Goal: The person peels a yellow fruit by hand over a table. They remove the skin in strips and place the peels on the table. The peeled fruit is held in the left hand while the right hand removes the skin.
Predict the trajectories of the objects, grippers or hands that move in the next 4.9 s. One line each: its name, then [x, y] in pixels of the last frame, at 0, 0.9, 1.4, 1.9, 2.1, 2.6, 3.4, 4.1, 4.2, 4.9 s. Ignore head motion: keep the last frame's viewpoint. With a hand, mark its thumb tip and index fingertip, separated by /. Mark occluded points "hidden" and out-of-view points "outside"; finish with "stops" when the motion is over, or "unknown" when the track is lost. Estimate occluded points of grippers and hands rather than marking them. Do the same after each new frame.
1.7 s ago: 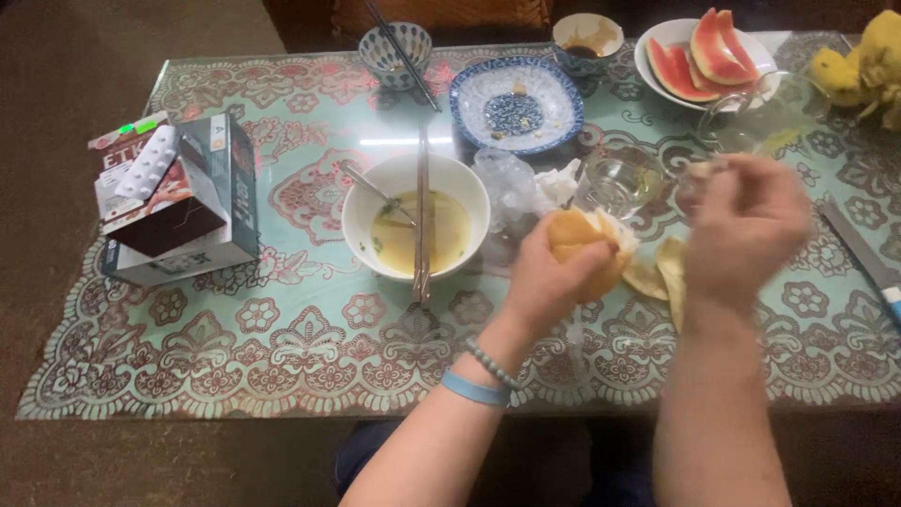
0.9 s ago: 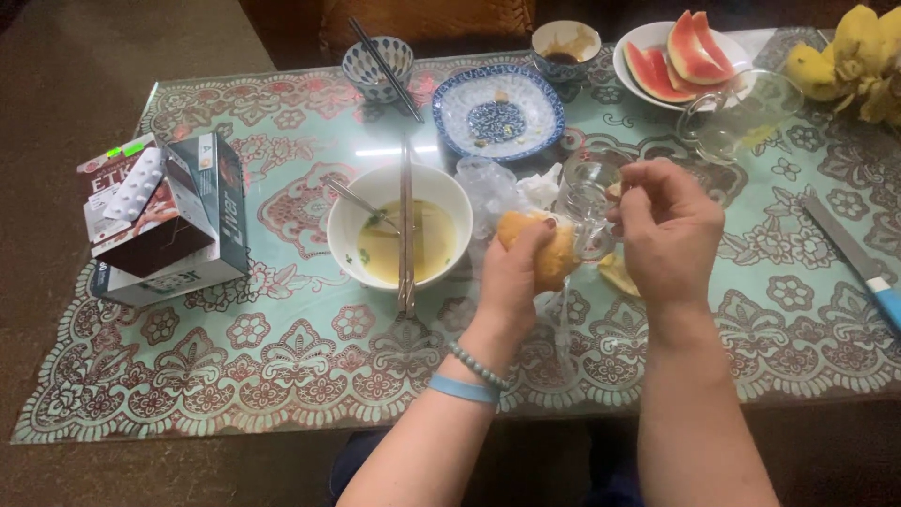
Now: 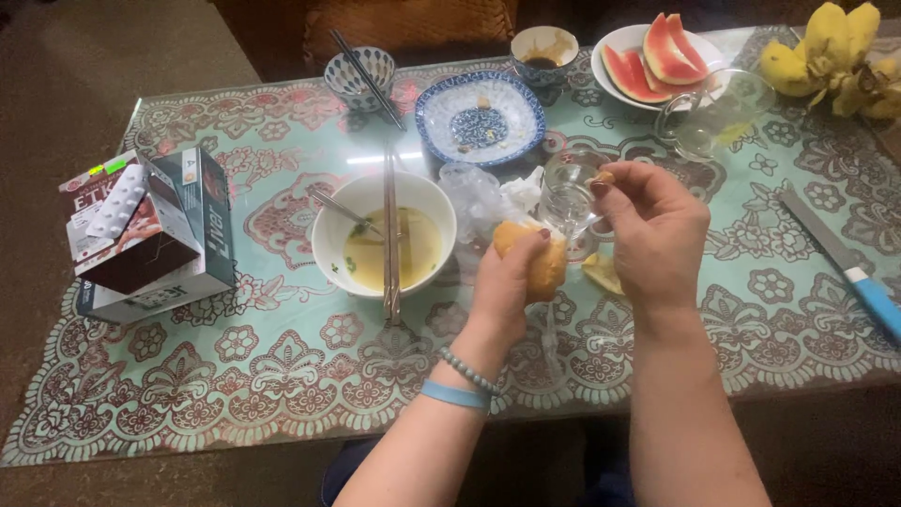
golden-yellow bread roll: [534, 255] [533, 259] [534, 258] [535, 252] [530, 249] [519, 236] [507, 235] [524, 239] [532, 243] [531, 256]
left hand: [549, 233]/[534, 234] [546, 236]/[539, 237] [545, 235]/[538, 235] [552, 234]/[536, 228] [545, 232]/[535, 223] [529, 217]/[507, 211] [541, 217]/[515, 219] [535, 211]/[528, 214] [545, 218]/[537, 221] [545, 222]/[518, 226]
right hand: [599, 185]/[601, 173] [595, 263]/[594, 245] [795, 498]/outside [779, 428]/[751, 430] [561, 221]/[555, 221] [559, 240]/[542, 201] [540, 237]/[539, 228] [562, 221]/[557, 213] [583, 204]/[580, 198] [581, 211]/[573, 194]

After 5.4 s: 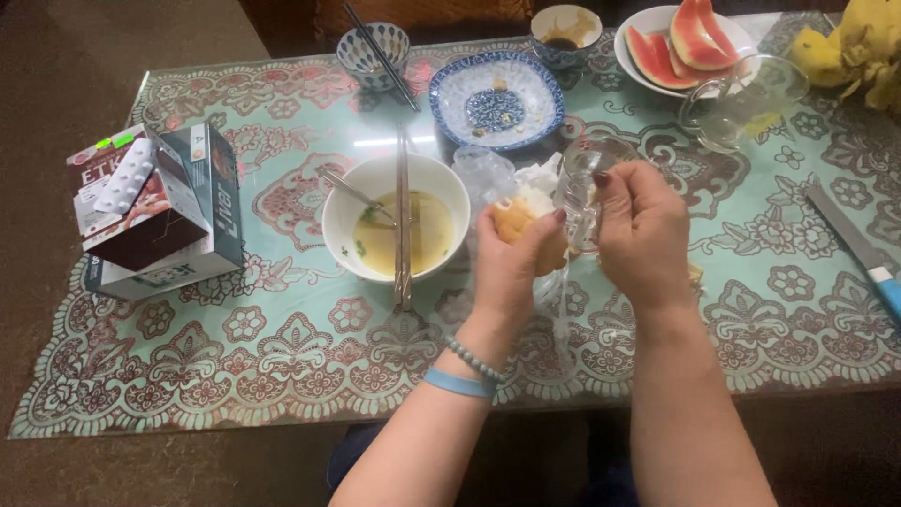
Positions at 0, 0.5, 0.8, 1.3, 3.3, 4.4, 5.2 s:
golden-yellow bread roll: [532, 230] [535, 229] [539, 226] [544, 227] [556, 232] [527, 238] [513, 230]
left hand: [556, 211]/[509, 204] [566, 222]/[514, 199] [555, 213]/[506, 205] [562, 213]/[519, 202] [556, 221]/[537, 217] [522, 200]/[518, 220] [529, 204]/[521, 223]
right hand: [608, 171]/[599, 190] [588, 191]/[592, 181] [598, 180]/[589, 179] [587, 187]/[589, 169] outside [537, 244]/[534, 218] [536, 234]/[538, 237]

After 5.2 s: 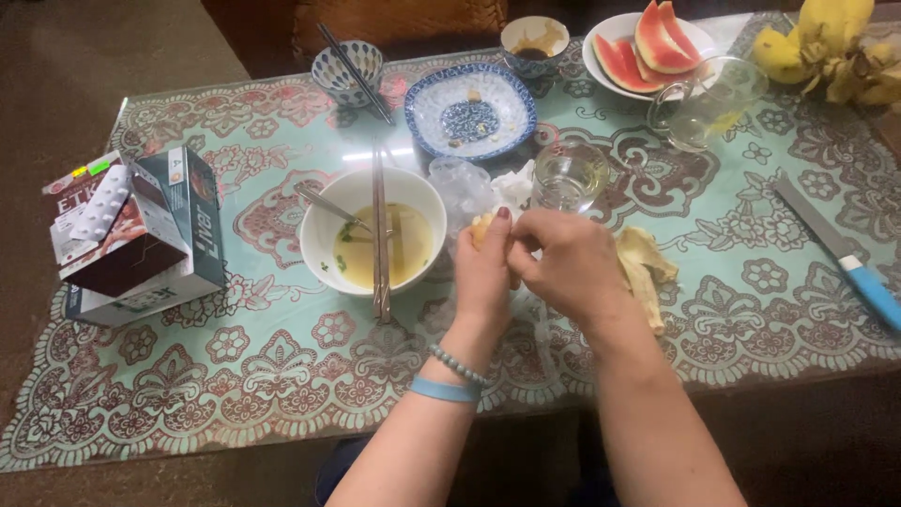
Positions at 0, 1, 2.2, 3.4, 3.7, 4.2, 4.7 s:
golden-yellow bread roll: [491, 235] [529, 250] [504, 246] [532, 259] [523, 254] [523, 257] [529, 274]
left hand: [506, 209]/[500, 228] [536, 217]/[527, 227] [499, 212]/[497, 230] [538, 228]/[524, 235] [531, 222]/[500, 218] [535, 229]/[516, 220] [534, 225]/[521, 235]
right hand: [512, 239]/[515, 242] [589, 188]/[578, 186] [520, 242]/[516, 239] [607, 185]/[604, 177] [556, 209]/[545, 195] [540, 212]/[534, 198] [545, 206]/[541, 200]

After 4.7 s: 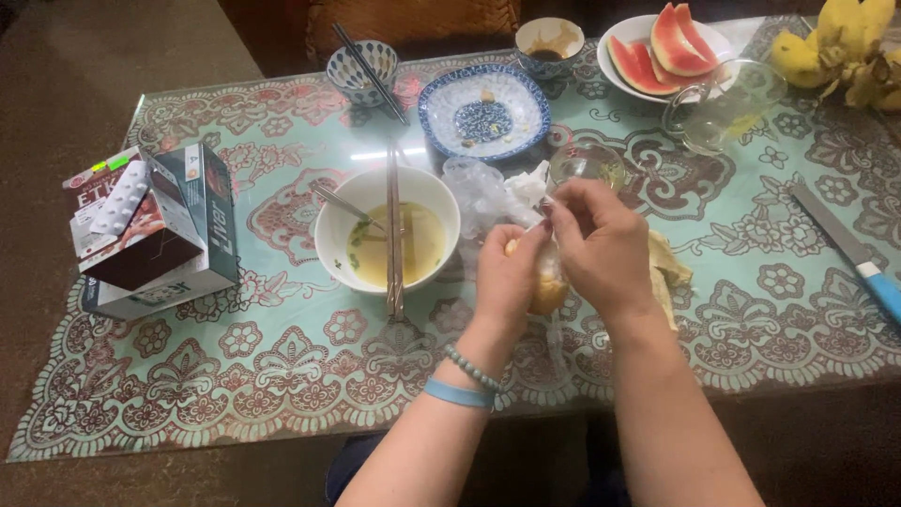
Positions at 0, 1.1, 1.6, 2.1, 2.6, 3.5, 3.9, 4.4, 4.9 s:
left hand: [546, 226]/[532, 236] [541, 219]/[538, 208] [529, 219]/[531, 213] [528, 218]/[530, 217] [518, 215]/[518, 221] [543, 222]/[511, 224] [544, 222]/[514, 224] [549, 224]/[515, 226] [552, 224]/[512, 227]
right hand: [559, 207]/[554, 201] [555, 209]/[546, 214] [547, 222]/[537, 208] [546, 219]/[539, 212] [563, 200]/[562, 199] [564, 184]/[569, 182] [567, 186]/[574, 178] [603, 192]/[596, 184] [612, 212]/[597, 203]

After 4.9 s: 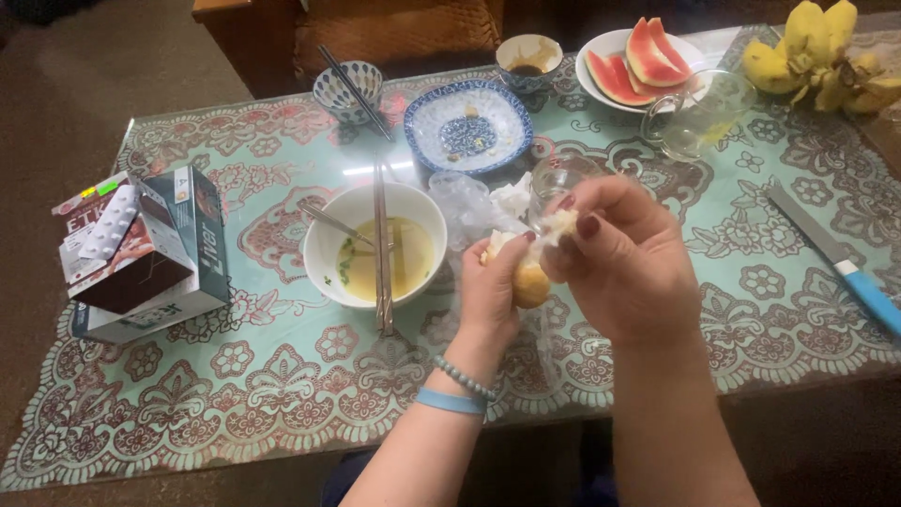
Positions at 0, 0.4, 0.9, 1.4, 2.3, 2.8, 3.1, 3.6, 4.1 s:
golden-yellow bread roll: [524, 272] [519, 269] [527, 271] [527, 272] [512, 270] [513, 269] [511, 252] [509, 250] [517, 257]
left hand: [536, 233]/[498, 237] [527, 235]/[496, 236] [531, 238]/[502, 237] [538, 233]/[506, 240] [504, 222]/[501, 237] [510, 220]/[499, 237] [536, 222]/[508, 230] [516, 231]/[493, 220] [527, 235]/[519, 232]
right hand: [586, 221]/[572, 213] [615, 282]/[596, 278] [775, 506]/[707, 490] [630, 409]/[627, 445] [516, 251]/[501, 242] [532, 247]/[515, 249] [545, 231]/[531, 229] [541, 243]/[518, 229] [549, 224]/[530, 223]

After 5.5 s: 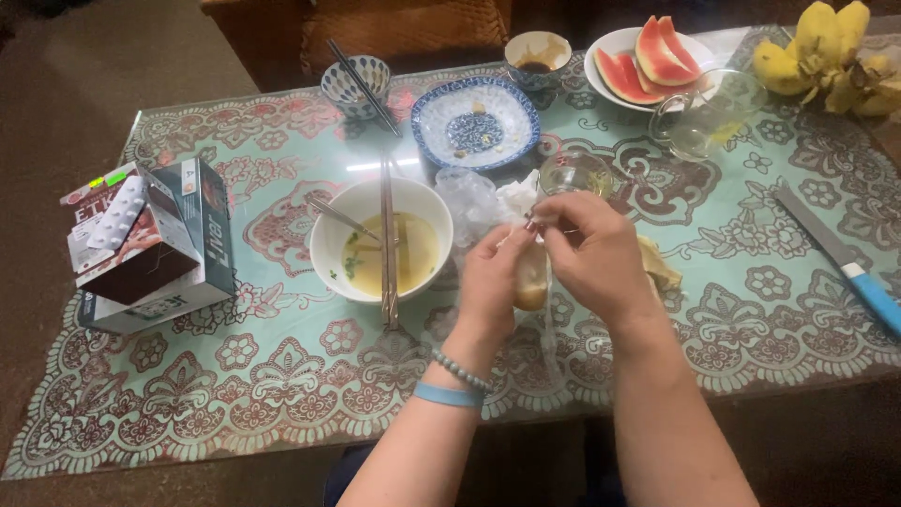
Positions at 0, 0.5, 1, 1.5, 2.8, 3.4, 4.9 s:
right hand: [550, 228]/[537, 215] [576, 215]/[564, 200] [535, 242]/[523, 224] [544, 229]/[535, 230] [548, 231]/[544, 229] [600, 200]/[595, 194] [831, 489]/[802, 468]

